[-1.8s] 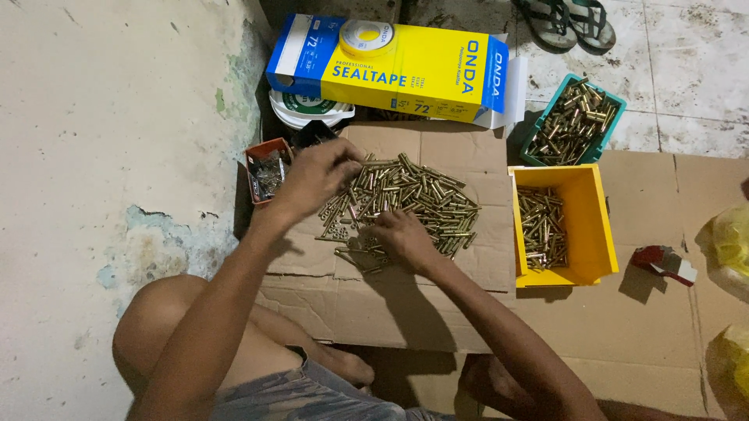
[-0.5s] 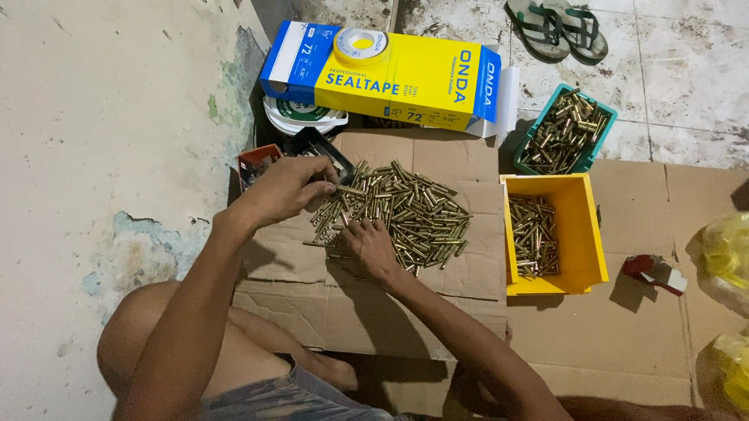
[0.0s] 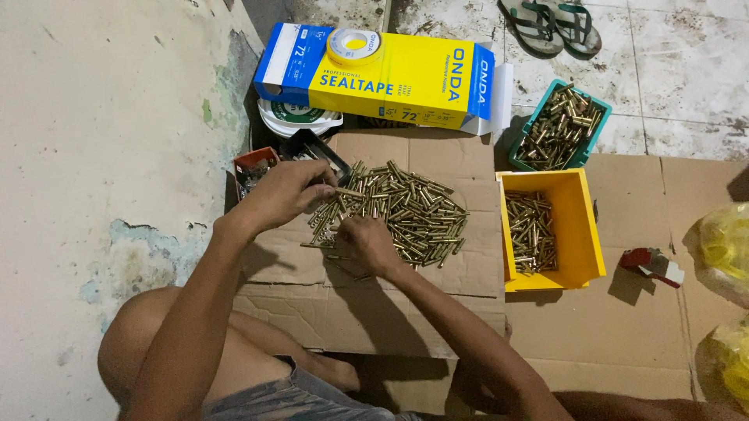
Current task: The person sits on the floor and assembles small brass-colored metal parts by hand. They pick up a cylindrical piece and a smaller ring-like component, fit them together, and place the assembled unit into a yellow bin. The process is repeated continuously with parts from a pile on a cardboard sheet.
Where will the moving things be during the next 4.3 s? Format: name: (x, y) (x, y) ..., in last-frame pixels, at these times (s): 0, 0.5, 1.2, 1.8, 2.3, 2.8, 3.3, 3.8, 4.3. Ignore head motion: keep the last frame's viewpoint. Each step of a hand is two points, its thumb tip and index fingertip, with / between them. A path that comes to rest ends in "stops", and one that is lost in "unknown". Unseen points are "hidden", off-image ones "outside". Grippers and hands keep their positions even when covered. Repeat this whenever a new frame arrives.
brass anchor bolt with sleeve: (349, 193) (374, 185) (389, 188) (388, 190) (370, 194) (377, 192) (382, 192) (379, 180) (386, 190)
small brass nut: hidden hidden hidden hidden hidden hidden hidden (419, 176) (404, 187)
left hand: (330, 185)/(334, 187) (353, 182)/(356, 183) (368, 185)/(372, 189) (369, 186)/(373, 191) (367, 181)/(372, 183) (371, 186)/(375, 192) (371, 187)/(376, 192) (362, 181)/(364, 182) (365, 187)/(369, 190)
right hand: (345, 236)/(345, 233) (399, 187)/(403, 182) (406, 190)/(413, 182) (404, 192)/(404, 178) (377, 233)/(376, 229) (369, 241)/(371, 240) (366, 247)/(367, 243) (416, 179)/(420, 169) (401, 192)/(402, 179)

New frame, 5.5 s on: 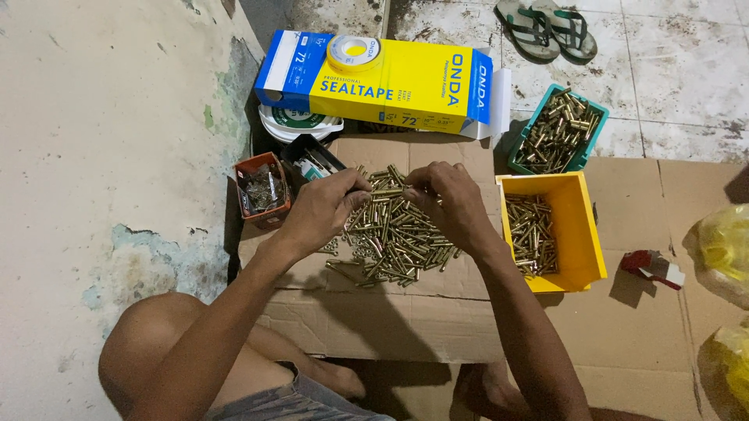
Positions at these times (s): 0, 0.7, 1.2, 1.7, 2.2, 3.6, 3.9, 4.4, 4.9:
brass anchor bolt with sleeve: (386, 193) (384, 192) (390, 187) (389, 181) (392, 189) (389, 196) (385, 202) (492, 147) hidden
left hand: (364, 189)/(368, 191) (364, 187)/(368, 192) (373, 189)/(370, 189) (372, 182)/(371, 181) (371, 186)/(371, 190) (382, 197)/(381, 189) (383, 204)/(381, 200) (343, 189)/(348, 174) (333, 209)/(328, 199)
right hand: (406, 190)/(410, 185) (403, 191)/(407, 187) (409, 182)/(412, 179) (418, 176)/(415, 178) (412, 183)/(411, 178) (397, 199)/(398, 184) (395, 204)/(394, 195) (510, 152)/(513, 146) (568, 192)/(576, 194)

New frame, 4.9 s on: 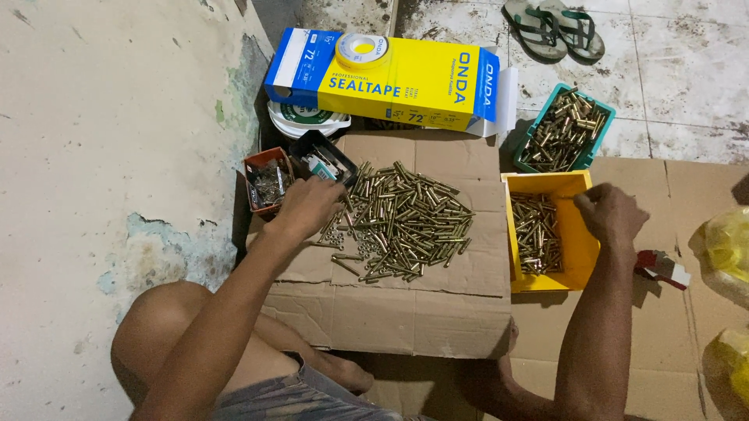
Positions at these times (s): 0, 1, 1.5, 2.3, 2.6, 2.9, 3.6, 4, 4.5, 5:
thin brass threaded bolt: hidden hidden hidden (359, 182) (373, 184) (381, 181) (379, 178) (389, 196) (392, 203) (377, 175)
brass cylindrical sleeve: hidden hidden hidden (405, 216) (407, 193) (402, 191) (403, 189) (401, 196) (396, 204) (385, 174)
left hand: (342, 208)/(337, 198) (330, 221)/(337, 208) (349, 217)/(351, 211) (360, 186)/(356, 183) (365, 178)/(359, 176) (371, 176)/(364, 173) (368, 177)/(361, 174) (388, 201)/(385, 199) (389, 203)/(392, 195) (365, 179)/(366, 175)
right hand: (577, 194)/(585, 197) (548, 201)/(556, 205) (497, 189)/(497, 184) (413, 217)/(418, 212) (412, 199)/(415, 194) (409, 199)/(410, 192) (412, 198)/(413, 190) (403, 201)/(403, 194) (399, 208)/(401, 203) (413, 195)/(405, 190)

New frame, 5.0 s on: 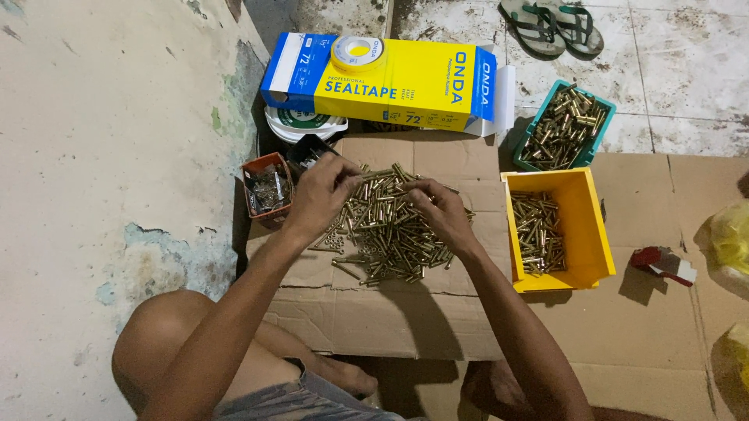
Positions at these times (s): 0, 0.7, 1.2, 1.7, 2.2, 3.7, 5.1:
thin brass threaded bolt: (372, 174) (377, 184) (373, 187) (372, 180) (375, 185) (372, 194) (361, 181)
brass cylindrical sleeve: (380, 173) (380, 184) (377, 186) (379, 180) (381, 185) (374, 194) hidden
left hand: (361, 179)/(361, 175) (363, 183)/(365, 179) (359, 186)/(362, 182) (356, 183)/(357, 180) (358, 183)/(358, 181) (366, 197)/(378, 184) (365, 178)/(368, 180)
right hand: (410, 194)/(402, 189) (392, 211)/(387, 208) (387, 211)/(389, 208) (399, 190)/(401, 183) (401, 186)/(402, 179) (379, 198)/(381, 192) (361, 239)/(358, 236)

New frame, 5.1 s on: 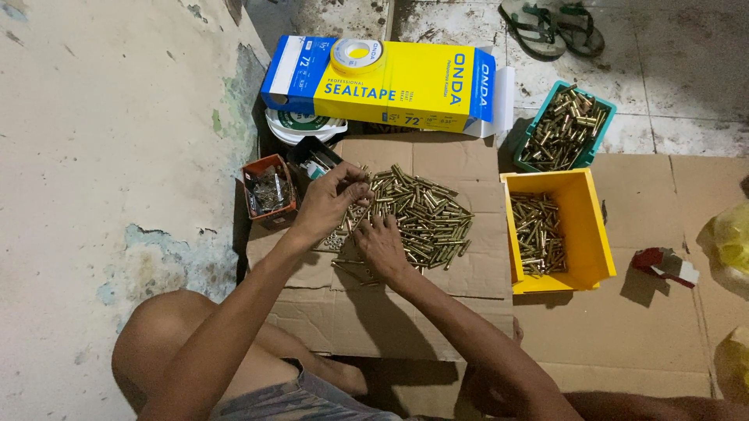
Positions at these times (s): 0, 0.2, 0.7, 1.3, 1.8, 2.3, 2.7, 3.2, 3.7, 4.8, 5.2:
left hand: (369, 182)/(372, 184) (368, 182)/(369, 183) (373, 182)/(373, 181) (379, 188)/(378, 187) (369, 185)/(370, 187) (372, 193)/(375, 190) (374, 198)/(378, 194) (373, 194)/(379, 193) (370, 191)/(375, 188) stops
right hand: (365, 242)/(361, 239) (366, 244)/(359, 239) (360, 242)/(358, 242) (360, 241)/(359, 238) (377, 214)/(379, 205) (380, 182)/(382, 175) (384, 180)/(381, 175) (382, 184)/(380, 180) (380, 186)/(379, 177) (371, 189)/(371, 179) (375, 193)/(374, 182)

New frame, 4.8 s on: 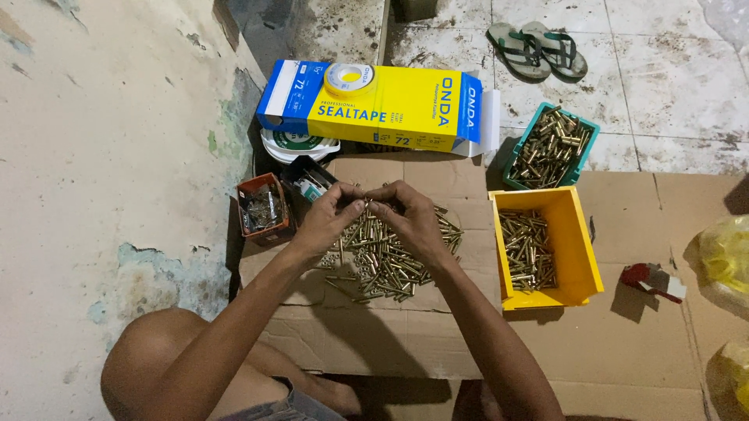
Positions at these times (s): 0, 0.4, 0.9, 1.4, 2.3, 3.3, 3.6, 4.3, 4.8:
thin brass threaded bolt: (364, 202) (365, 199) (357, 195) (342, 193) stops
left hand: (364, 201)/(366, 196) (367, 205)/(369, 203) (360, 198)/(356, 190) (354, 193)/(348, 183) (355, 196)/(351, 186) (355, 194)/(353, 184) stops
right hand: (368, 205)/(368, 196) (371, 210)/(371, 199) (386, 191)/(387, 178) (360, 246)/(359, 240) (356, 264)/(357, 261) (359, 258)/(355, 256) (357, 262)/(356, 263) (386, 213)/(388, 209) (378, 231)/(378, 226)

